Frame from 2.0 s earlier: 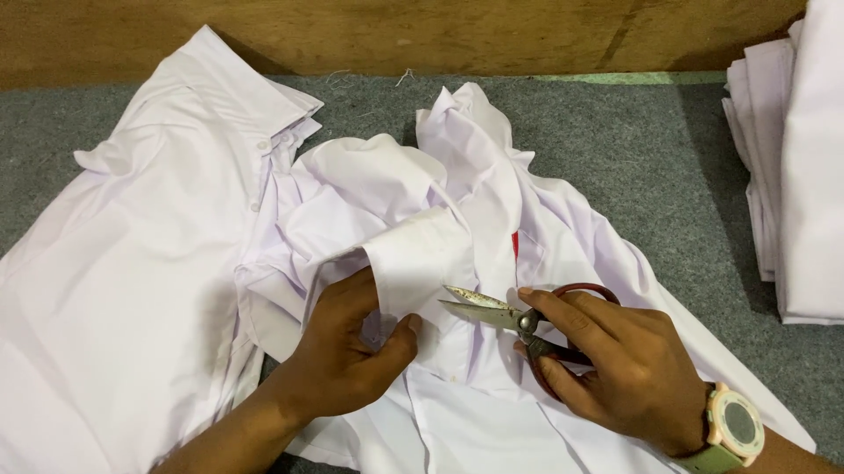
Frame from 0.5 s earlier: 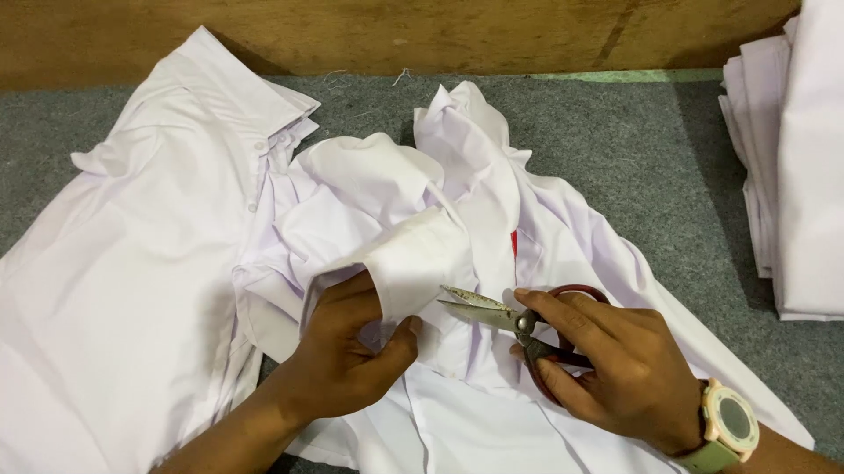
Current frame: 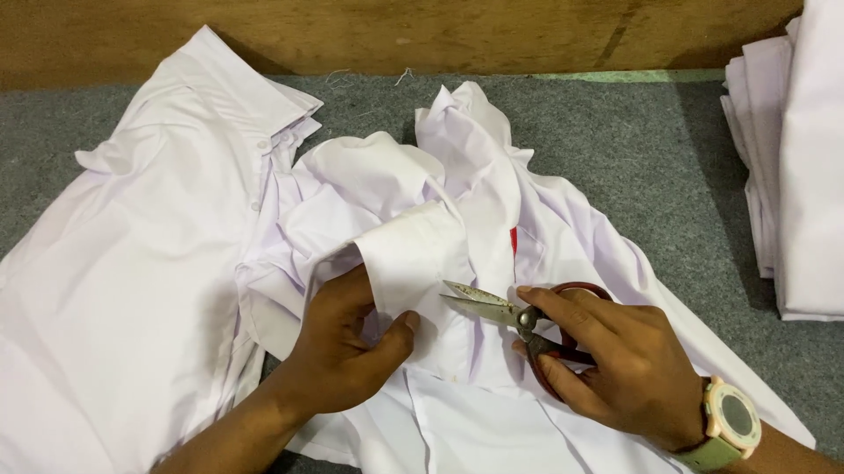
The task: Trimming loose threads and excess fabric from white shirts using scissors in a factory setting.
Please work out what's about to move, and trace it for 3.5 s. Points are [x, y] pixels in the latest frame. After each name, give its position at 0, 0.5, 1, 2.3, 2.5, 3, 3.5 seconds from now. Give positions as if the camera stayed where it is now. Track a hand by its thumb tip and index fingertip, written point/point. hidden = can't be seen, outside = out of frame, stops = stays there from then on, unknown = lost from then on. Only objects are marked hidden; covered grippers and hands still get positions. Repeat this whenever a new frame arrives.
crumpled white shirt with red patch: [481, 300] [482, 302] [481, 295] [478, 298] [477, 296] [467, 292] [463, 293]
left hand: [412, 311]/[435, 296] [418, 315]/[440, 303] [421, 317]/[422, 323] [423, 297]/[429, 277] [424, 295]/[430, 274] [436, 295]/[421, 274] [441, 295]/[443, 272]
right hand: [533, 348]/[527, 292] [533, 352]/[527, 293] [531, 347]/[528, 290] [529, 348]/[526, 291] [530, 340]/[527, 286] [526, 341]/[526, 268] [518, 341]/[521, 283]

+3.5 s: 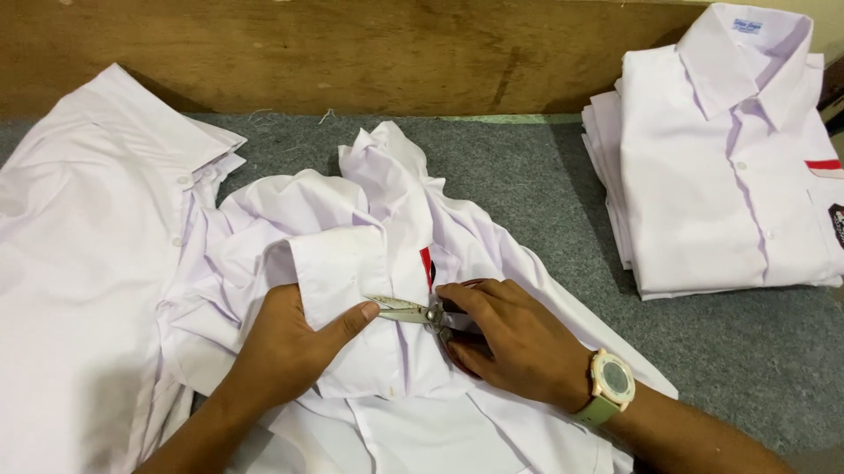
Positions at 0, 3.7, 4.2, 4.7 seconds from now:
small scissors with dark red and black handles: [440, 317] [409, 336] stops
crumpled white shirt with red patch: [393, 305] [396, 316] [397, 319] [393, 323]
left hand: [373, 308]/[374, 289] [364, 281]/[365, 278] stops

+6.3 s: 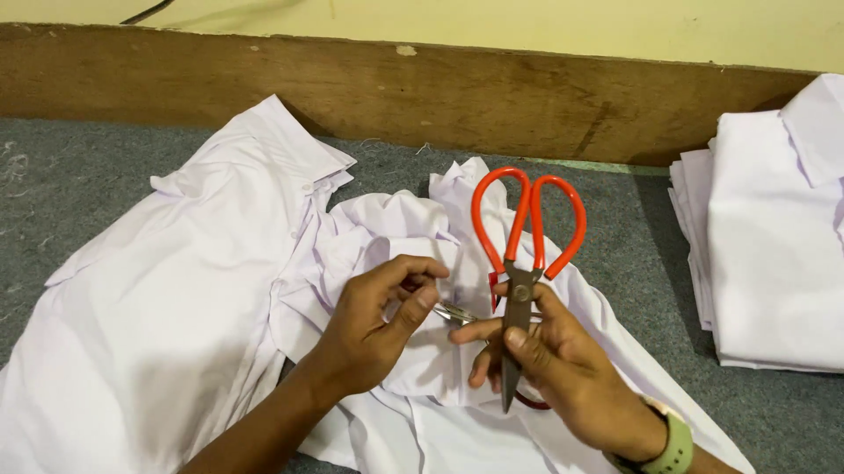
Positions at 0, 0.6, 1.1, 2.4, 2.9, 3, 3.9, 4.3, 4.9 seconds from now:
small scissors with dark red and black handles: [470, 321] [493, 337] [499, 340] [771, 433] stops
large scissors with orange-red handles: [522, 280] [418, 299] [387, 282] [412, 331] [417, 385] [429, 391] [521, 307] stops
left hand: [433, 293]/[447, 277] [415, 275]/[448, 285] [378, 249]/[418, 259] [427, 304]/[435, 335] [443, 368]/[425, 398] [437, 346]/[428, 378] [418, 287]/[432, 295] [418, 290]/[426, 306] [415, 289]/[426, 304]
right hand: [511, 335]/[491, 301] [509, 364]/[514, 342] [524, 377]/[523, 328] [683, 387]/[678, 366] [462, 366]/[446, 339] [470, 368]/[461, 339] [531, 336]/[528, 287] [536, 335]/[527, 291] [533, 336]/[528, 301]

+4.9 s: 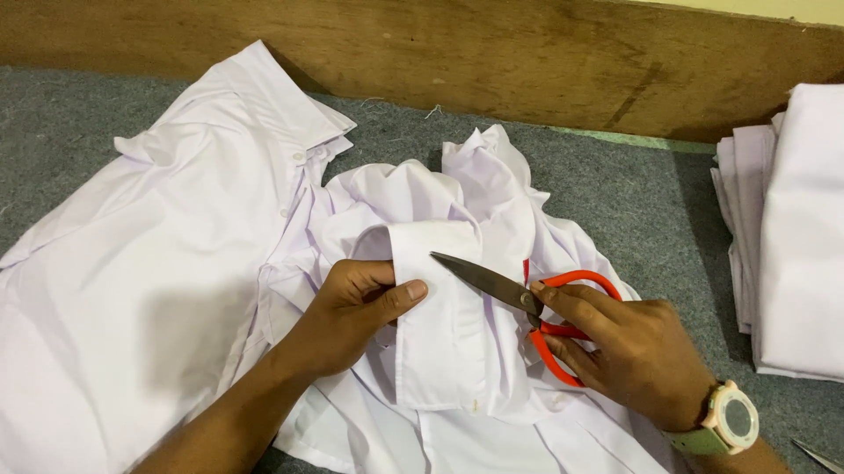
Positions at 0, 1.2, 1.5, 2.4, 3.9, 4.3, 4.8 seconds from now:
large scissors with orange-red handles: [533, 304] [534, 307] [535, 305] [520, 337] [517, 358] stops
left hand: [421, 289]/[433, 305] [418, 287]/[404, 322] [417, 283]/[399, 320] [408, 276]/[418, 307] [423, 280]/[394, 337] [424, 282]/[414, 339] [430, 282]/[421, 338]
right hand: [552, 338]/[549, 300] [552, 336]/[549, 299] [549, 338]/[546, 294] [521, 376]/[531, 319] [516, 398]/[534, 344] [519, 402]/[535, 342] [521, 404]/[537, 340]

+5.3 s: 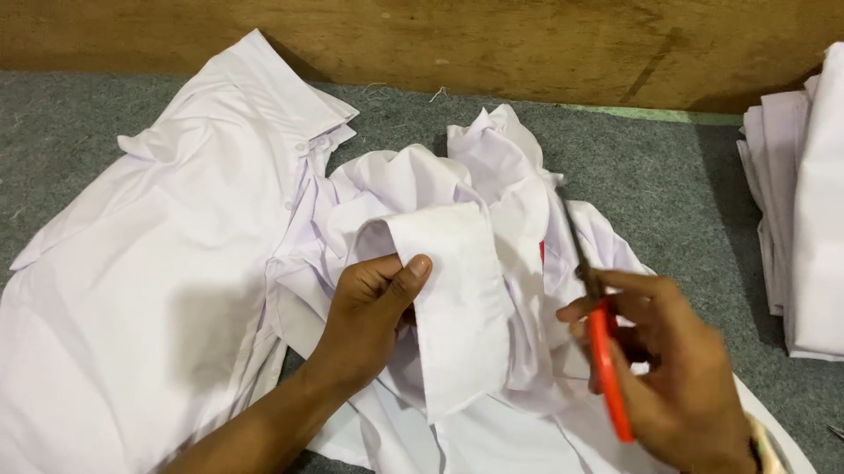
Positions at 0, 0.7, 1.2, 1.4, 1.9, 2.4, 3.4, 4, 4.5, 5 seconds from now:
large scissors with orange-red handles: [592, 290] [651, 224] [655, 226] [683, 199] [637, 178] [637, 194] [697, 213] [682, 254] [658, 277] [705, 238]
left hand: [424, 260]/[418, 308] [451, 282]/[452, 259] [393, 253]/[384, 265] [392, 265]/[375, 279] [389, 268]/[393, 284] [390, 267]/[400, 281] [394, 271]/[384, 280] [423, 270]/[436, 261] [427, 290]/[439, 243] [434, 274]/[449, 264]
right hand: [585, 333]/[594, 284] [712, 234]/[641, 229] [714, 253]/[661, 244] [675, 225]/[681, 198] [624, 211]/[641, 180] [617, 230]/[641, 192] [819, 234]/[658, 211] [793, 291]/[646, 246] [718, 348]/[653, 259] [719, 299]/[683, 228]

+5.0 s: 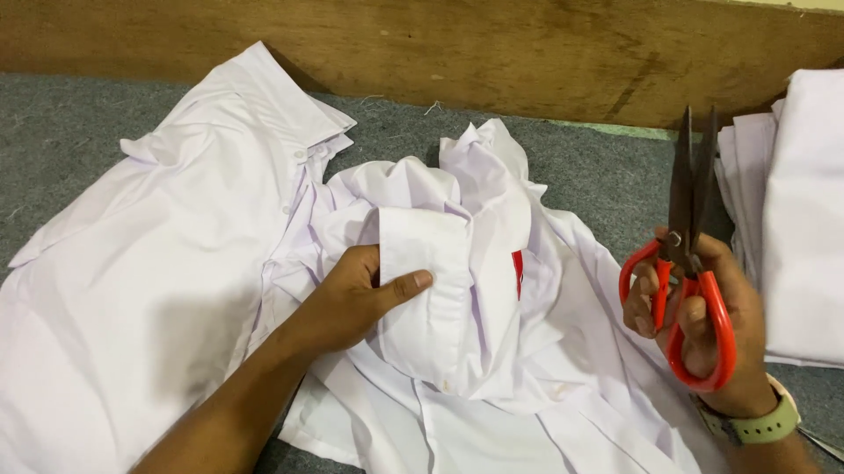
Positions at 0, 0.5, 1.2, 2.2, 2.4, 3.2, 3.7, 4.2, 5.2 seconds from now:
large scissors with orange-red handles: [679, 248] [570, 328] [555, 334] [545, 338] [545, 337] [554, 344] [592, 333] [616, 319] [594, 313]
left hand: [428, 277]/[442, 269] [440, 295]/[444, 282] [448, 311]/[440, 296] [446, 315]/[445, 298] [446, 315]/[445, 300] [407, 256]/[421, 244] [447, 308]/[439, 243] [456, 382]/[466, 359] [400, 218]/[401, 213]
right hand: [690, 303]/[661, 239] [579, 357]/[580, 308] [565, 354]/[561, 316] [556, 358]/[554, 322] [558, 357]/[553, 322] [573, 367]/[577, 329] [586, 357]/[611, 308] [611, 342]/[632, 287] [576, 346]/[595, 278]

